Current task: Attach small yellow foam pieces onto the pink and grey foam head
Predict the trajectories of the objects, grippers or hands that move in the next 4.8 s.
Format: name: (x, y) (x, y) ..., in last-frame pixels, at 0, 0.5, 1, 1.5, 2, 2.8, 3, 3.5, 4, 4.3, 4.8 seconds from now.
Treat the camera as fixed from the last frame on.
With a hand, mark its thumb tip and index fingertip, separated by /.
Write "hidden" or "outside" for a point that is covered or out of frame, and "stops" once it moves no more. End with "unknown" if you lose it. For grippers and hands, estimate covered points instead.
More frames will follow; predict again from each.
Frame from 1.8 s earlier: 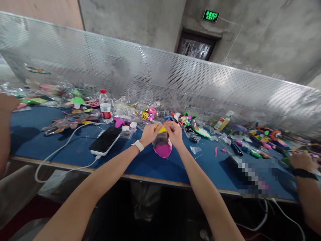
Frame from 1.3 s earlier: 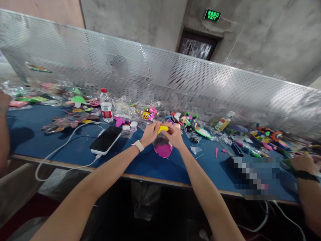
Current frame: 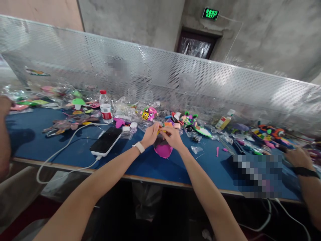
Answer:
pink and grey foam head: (163, 146) (163, 146) (163, 146) (163, 146) (163, 144) (162, 143) (163, 143) (166, 142) (167, 151) (163, 153) (162, 152)
yellow foam clay piece: (160, 131) (168, 126) (163, 127) hidden hidden hidden hidden (151, 125) (147, 140) (143, 141) (142, 141)
left hand: (158, 124)/(161, 129) (163, 127)/(160, 133) (161, 127)/(162, 130) (159, 129)/(158, 132) (154, 131)/(157, 131) (156, 128)/(155, 132) (157, 127)/(158, 129) (159, 125)/(160, 127) (154, 145)/(156, 141) (147, 148)/(149, 145) (147, 147)/(147, 146)
right hand: (160, 131)/(159, 132) (170, 125)/(170, 125) (175, 121)/(174, 129) (169, 127)/(169, 137) (167, 129)/(169, 139) (165, 128)/(169, 137) (164, 130)/(166, 138) unknown

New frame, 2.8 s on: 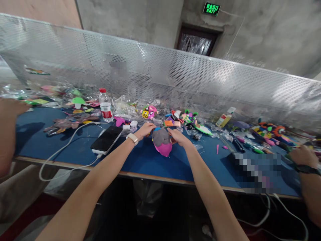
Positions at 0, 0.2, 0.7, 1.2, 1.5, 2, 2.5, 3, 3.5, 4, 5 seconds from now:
pink and grey foam head: (162, 141) (163, 141) (166, 140) (167, 148) (163, 151) stops
yellow foam clay piece: hidden hidden (151, 124) (147, 138) (143, 140) (142, 140) (149, 135) (166, 130) (163, 128) (162, 126) (159, 128)
left hand: (156, 126)/(155, 130) (157, 125)/(158, 127) (159, 124)/(160, 125) (154, 143)/(156, 140) (147, 147)/(150, 144) (147, 145)/(148, 144) (157, 140)/(151, 140) (161, 131)/(153, 136) (159, 123)/(151, 132) (158, 127)/(159, 127) (160, 129)/(165, 125)

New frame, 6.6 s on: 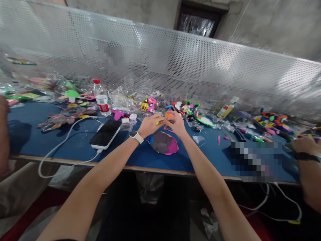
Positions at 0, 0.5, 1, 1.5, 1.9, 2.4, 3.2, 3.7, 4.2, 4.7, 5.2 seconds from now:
left hand: (164, 122)/(165, 119) (164, 121)/(165, 120) (165, 121)/(164, 121) (165, 121)/(164, 120) (165, 120)/(160, 122) (161, 115)/(157, 123) (164, 121)/(160, 124) stops
right hand: (162, 121)/(167, 113) (162, 122)/(165, 114) (164, 120)/(164, 116) (164, 120)/(164, 118) (165, 119)/(165, 119) (166, 117)/(166, 118) (165, 120)/(165, 118) stops

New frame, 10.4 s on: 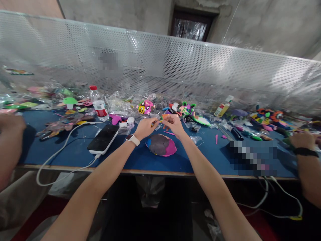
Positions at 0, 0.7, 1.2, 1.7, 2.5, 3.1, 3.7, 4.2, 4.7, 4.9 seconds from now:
pink and grey foam head: (161, 145) (161, 145) (161, 145) (163, 145) (158, 141) stops
yellow foam clay piece: (159, 121) (160, 122) (168, 118) (164, 128) (165, 124) (153, 127) (155, 124) (151, 127) (153, 136) (151, 143)
left hand: (159, 122)/(158, 123) (159, 123)/(159, 126) (160, 132)/(154, 131) (158, 157)/(158, 132) (158, 128)/(157, 125) (157, 127)/(158, 127) (156, 124)/(155, 125) (156, 127)/(156, 131) (158, 137)/(157, 140) (157, 143)/(157, 144)
right hand: (161, 121)/(164, 120) (161, 122)/(162, 121) (168, 114)/(167, 112) (164, 127)/(161, 125) (165, 124)/(163, 123) (157, 129)/(159, 127) (157, 129)/(158, 125) (155, 128)/(155, 126) (161, 135)/(159, 131) (165, 130)/(162, 130)

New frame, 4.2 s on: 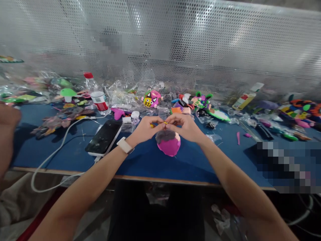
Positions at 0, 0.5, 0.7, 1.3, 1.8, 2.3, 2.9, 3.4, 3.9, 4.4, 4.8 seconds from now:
yellow foam clay piece: (160, 125) (162, 135) (159, 143) (162, 142) (163, 140) (163, 141) (163, 142) (165, 144) (167, 142) stops
left hand: (166, 124)/(165, 129) (168, 136)/(167, 140) (167, 144)/(166, 145) (167, 142)/(166, 143) (168, 140)/(167, 140) (167, 140)/(167, 141) (165, 141)/(165, 142) (164, 145)/(165, 145) stops
right hand: (165, 126)/(165, 123) (172, 135)/(170, 130) (176, 127)/(173, 129) (172, 133)/(171, 135) (169, 145)/(172, 143) (168, 143)/(170, 141) (169, 144)/(169, 144) stops

